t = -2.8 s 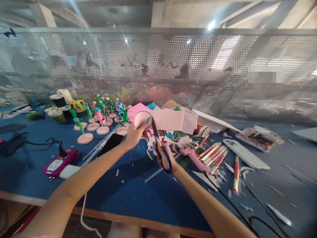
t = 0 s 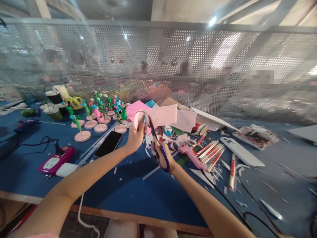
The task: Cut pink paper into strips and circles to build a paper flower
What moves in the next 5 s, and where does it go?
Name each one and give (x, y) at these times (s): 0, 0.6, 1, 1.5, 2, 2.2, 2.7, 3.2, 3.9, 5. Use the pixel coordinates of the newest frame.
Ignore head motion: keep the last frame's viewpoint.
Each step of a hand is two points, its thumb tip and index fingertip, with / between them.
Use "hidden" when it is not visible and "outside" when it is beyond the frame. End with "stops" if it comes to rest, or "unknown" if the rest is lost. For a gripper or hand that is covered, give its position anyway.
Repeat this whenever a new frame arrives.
pale pink paper strip: (164, 115) (167, 118) (168, 119) (167, 117) (167, 119) (168, 120) (169, 123) (168, 124) (165, 125) (165, 127)
right hand: (155, 141)/(155, 151) (157, 139)/(156, 148) (158, 139)/(157, 147) (158, 139)/(156, 148) (157, 139)/(157, 148) (158, 139)/(158, 147) (159, 137)/(158, 146) stops

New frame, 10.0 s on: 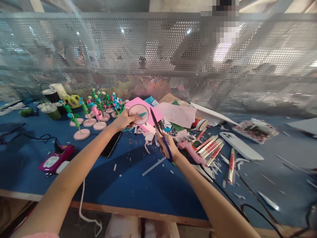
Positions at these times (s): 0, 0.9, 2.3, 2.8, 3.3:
blue-handled scissors: hidden (161, 135) (155, 150) stops
pale pink paper circle: (139, 114) (139, 117) (139, 127) hidden hidden
bright pink paper sheet: (137, 103) (137, 103) (146, 110) (156, 100) (142, 105)
pale paper with drawn circles: hidden hidden hidden (145, 111) (151, 117)
left hand: (144, 117)/(137, 121) (143, 120)/(141, 120) (141, 132)/(140, 121) (143, 134)/(145, 127) (142, 136)/(146, 129)

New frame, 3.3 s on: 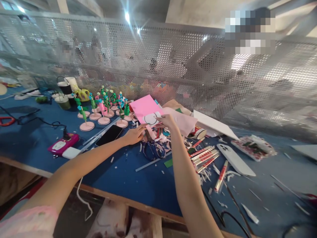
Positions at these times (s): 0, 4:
bright pink paper sheet: (145, 107) (140, 102)
pale paper with drawn circles: (152, 119) (139, 118)
large pale pink paper sheet: (182, 122) (159, 120)
left hand: (142, 135)/(146, 129) (136, 109)/(136, 106)
right hand: (152, 117)/(157, 119) (151, 123)/(161, 110)

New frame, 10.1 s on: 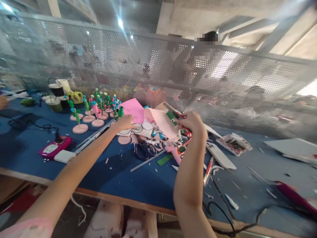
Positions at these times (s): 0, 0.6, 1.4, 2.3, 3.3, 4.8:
pale paper with drawn circles: (137, 129) (140, 125) (139, 119) (141, 124) (144, 126) (142, 124)
utility knife: (174, 112) (153, 117) (152, 126) (150, 126) (153, 123) (152, 124)
left hand: (135, 128)/(133, 119) (136, 127)/(134, 117) (136, 117)/(134, 111) (137, 121)/(136, 117) (145, 126)/(143, 119) (141, 124)/(138, 119)
right hand: (176, 120)/(176, 119) (153, 125)/(155, 114) (155, 135)/(155, 124) (154, 137)/(153, 124) (156, 137)/(156, 123) (155, 135)/(156, 124)

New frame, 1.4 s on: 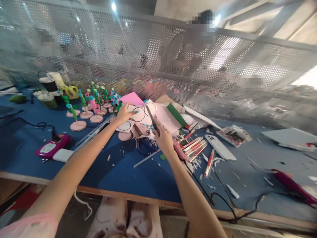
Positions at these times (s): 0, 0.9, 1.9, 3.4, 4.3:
pale paper with drawn circles: (139, 114) (141, 119) (145, 121) (142, 120) hidden
left hand: (136, 112)/(133, 106) (137, 117)/(136, 112) (146, 121)/(144, 114) (141, 119)/(138, 115) unknown

